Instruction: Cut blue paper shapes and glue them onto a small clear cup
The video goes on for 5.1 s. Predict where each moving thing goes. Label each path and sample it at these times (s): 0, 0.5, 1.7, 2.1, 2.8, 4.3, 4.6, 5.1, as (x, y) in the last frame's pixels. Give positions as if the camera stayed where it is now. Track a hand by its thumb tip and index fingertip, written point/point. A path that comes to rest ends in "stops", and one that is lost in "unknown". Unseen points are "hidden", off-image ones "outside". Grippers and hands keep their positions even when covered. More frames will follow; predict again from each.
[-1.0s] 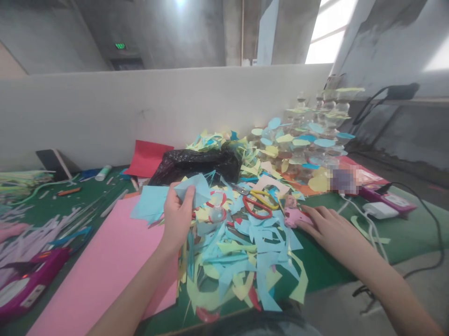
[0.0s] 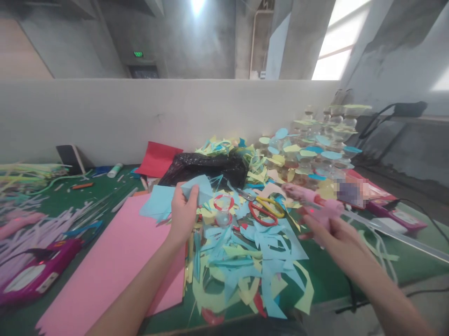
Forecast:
light blue paper piece: (199, 189) (198, 188) (198, 188) (198, 188) (189, 186) stops
pink hot glue gun: (323, 206) (265, 211) (264, 212) (272, 213) (236, 199) (254, 208) (254, 207) (252, 200)
left hand: (197, 186)/(194, 188) (196, 186)/(194, 188) (196, 186)/(194, 188) (196, 186)/(194, 188) (185, 184)/(184, 186) stops
right hand: (296, 220)/(299, 233) (258, 221)/(273, 240) (258, 223)/(277, 244) (267, 224)/(284, 248) (236, 208)/(247, 220) (252, 221)/(275, 235) (252, 222)/(275, 236) (249, 212)/(267, 225)

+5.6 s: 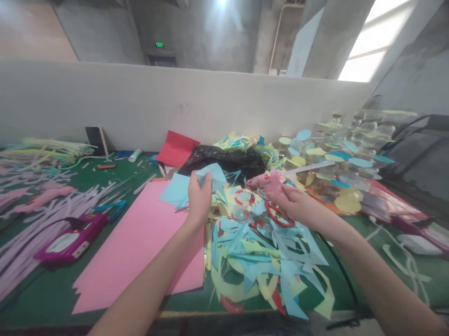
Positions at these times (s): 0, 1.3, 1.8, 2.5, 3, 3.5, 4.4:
light blue paper piece: (212, 176) (231, 183) (241, 185) (244, 193) (243, 195) (243, 194) (237, 196)
pink hot glue gun: (271, 183) hidden (325, 229) stops
left hand: (210, 174)/(208, 176) (220, 176)/(220, 176) (229, 179)/(225, 182) (233, 184)/(230, 187) (232, 187)/(230, 190) (233, 188)/(230, 191) unknown

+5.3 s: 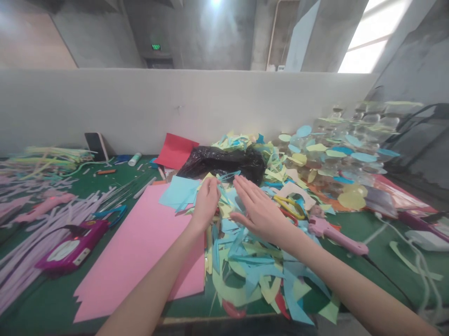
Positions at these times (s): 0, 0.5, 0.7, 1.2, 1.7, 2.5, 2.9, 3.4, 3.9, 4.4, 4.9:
light blue paper piece: (232, 197) (233, 197) (233, 197) (233, 197) (232, 197) (233, 199) (232, 200) (234, 199) (240, 197) (239, 196) (230, 182)
red-handled scissors: (283, 212) (283, 212) (283, 212) (283, 212) (283, 212) (283, 212) (283, 212) (283, 212) (278, 211) (276, 210) (272, 206)
left hand: (215, 179)/(220, 185) (212, 179)/(218, 184) (212, 179)/(217, 184) (212, 179)/(218, 184) (214, 180)/(218, 185) (214, 180)/(218, 185) (214, 179)/(218, 185) (213, 180)/(218, 184) (220, 178)/(218, 184) (238, 195)/(231, 189) (230, 182)/(226, 181)
right hand: (229, 215)/(230, 184) (228, 216)/(232, 183) (227, 219)/(230, 185) (228, 215)/(232, 182) (227, 219)/(228, 191) (227, 220)/(229, 189) (227, 221)/(225, 190) (228, 219)/(230, 185) (255, 186)/(257, 165) (275, 203)/(279, 200) (276, 207)/(279, 208)

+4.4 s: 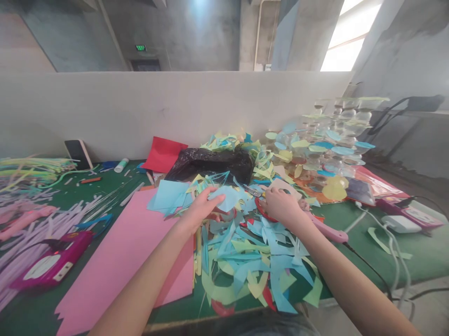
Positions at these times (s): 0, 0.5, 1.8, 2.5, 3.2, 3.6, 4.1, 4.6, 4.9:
light blue paper piece: (225, 197) (214, 184) (209, 181) (210, 183) (208, 181) stops
red-handled scissors: (262, 208) (259, 204) (245, 198) (243, 198) (243, 197) (242, 194) (243, 199) stops
left hand: (225, 196)/(220, 190) (216, 184)/(213, 182) (210, 181)/(206, 180) (211, 182)/(206, 181) (210, 181)/(207, 179) (208, 180)/(204, 179) (207, 181)/(203, 175) (209, 181)/(205, 176) (211, 182)/(207, 178)
right hand: (263, 201)/(267, 198) (265, 204)/(268, 205) (237, 202)/(250, 206) (236, 204)/(248, 206) (233, 201)/(244, 207) (233, 199)/(245, 205) (232, 208)/(244, 201) stops

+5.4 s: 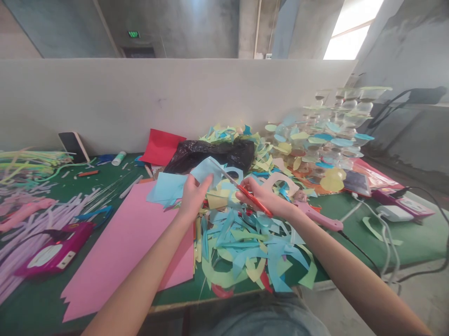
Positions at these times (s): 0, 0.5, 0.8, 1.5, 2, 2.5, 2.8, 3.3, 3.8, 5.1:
left hand: (212, 175)/(207, 171) (213, 175)/(209, 173) (213, 175)/(209, 174) (217, 179)/(216, 178) (215, 178)/(213, 173) (212, 177)/(210, 176) (212, 178)/(210, 175) (211, 177)/(212, 175) (214, 179)/(214, 173) unknown

